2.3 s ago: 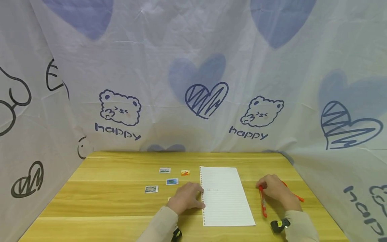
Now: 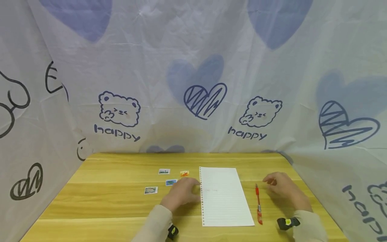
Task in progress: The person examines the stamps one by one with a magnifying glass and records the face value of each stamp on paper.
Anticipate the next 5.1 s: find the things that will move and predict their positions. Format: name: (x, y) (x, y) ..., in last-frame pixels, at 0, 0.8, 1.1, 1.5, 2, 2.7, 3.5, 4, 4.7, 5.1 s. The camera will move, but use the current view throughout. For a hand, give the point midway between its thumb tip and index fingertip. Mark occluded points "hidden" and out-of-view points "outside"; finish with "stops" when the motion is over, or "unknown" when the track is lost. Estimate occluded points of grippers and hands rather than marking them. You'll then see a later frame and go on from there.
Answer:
red magnifying glass: (289, 193) (289, 193) (289, 193) (286, 192) (286, 191) (276, 185) (241, 175) (228, 174) (213, 172) (206, 172)
left hand: (198, 188) (173, 179) (169, 178) stops
right hand: (260, 182) (277, 182) (283, 185) (285, 189) (285, 191) (277, 184) (243, 174) (230, 172) (215, 171) (209, 171)

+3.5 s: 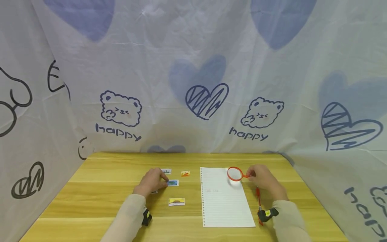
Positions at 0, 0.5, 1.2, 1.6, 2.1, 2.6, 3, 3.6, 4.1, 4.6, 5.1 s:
red magnifying glass: (242, 176) (229, 175) (213, 173) (207, 173) (201, 174) (196, 175) (191, 176) (187, 178) stops
right hand: (244, 175) (231, 173) (216, 172) (210, 171) (205, 172) (199, 173) (195, 173) (191, 176) stops

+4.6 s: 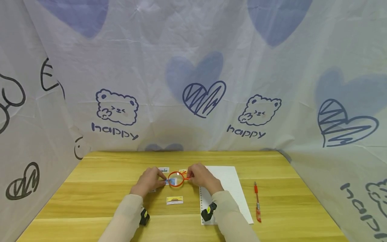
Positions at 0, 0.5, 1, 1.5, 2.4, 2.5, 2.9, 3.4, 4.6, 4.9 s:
red magnifying glass: (184, 179) (185, 178) (184, 179) (187, 176) (227, 174) (232, 175) (248, 178) (262, 180) (284, 187) (285, 191)
right hand: (188, 176) (188, 176) (188, 176) (190, 175) (229, 173) (234, 174) (248, 178) (263, 181) (283, 187) (285, 189)

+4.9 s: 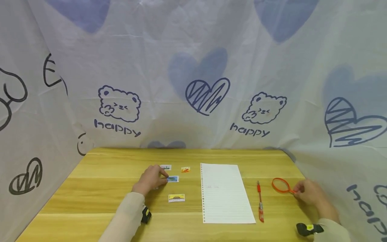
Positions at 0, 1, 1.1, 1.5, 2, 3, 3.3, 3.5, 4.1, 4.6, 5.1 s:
red pen: (261, 201) (261, 201) (261, 201) (261, 201) (261, 201) (261, 202) (260, 203) (257, 202) (257, 191) (251, 178) (239, 164)
left hand: (168, 176) (169, 175) (169, 174) (177, 174) (197, 186) (202, 192) stops
right hand: (288, 189) (287, 187) (285, 184) (271, 180) (256, 185) (254, 187) (254, 188) (254, 187) (255, 180) (246, 176) (231, 172)

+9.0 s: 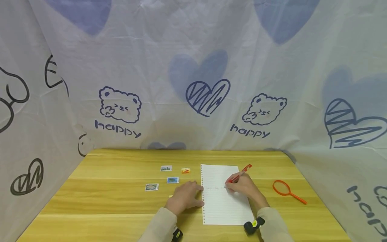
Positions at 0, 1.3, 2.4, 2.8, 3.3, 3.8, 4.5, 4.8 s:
red pen: (238, 175) (239, 174) (256, 184) (260, 190) (263, 195) (263, 197) (263, 196) (261, 199)
right hand: (224, 181) (224, 181) (242, 177) (249, 179) (254, 182) stops

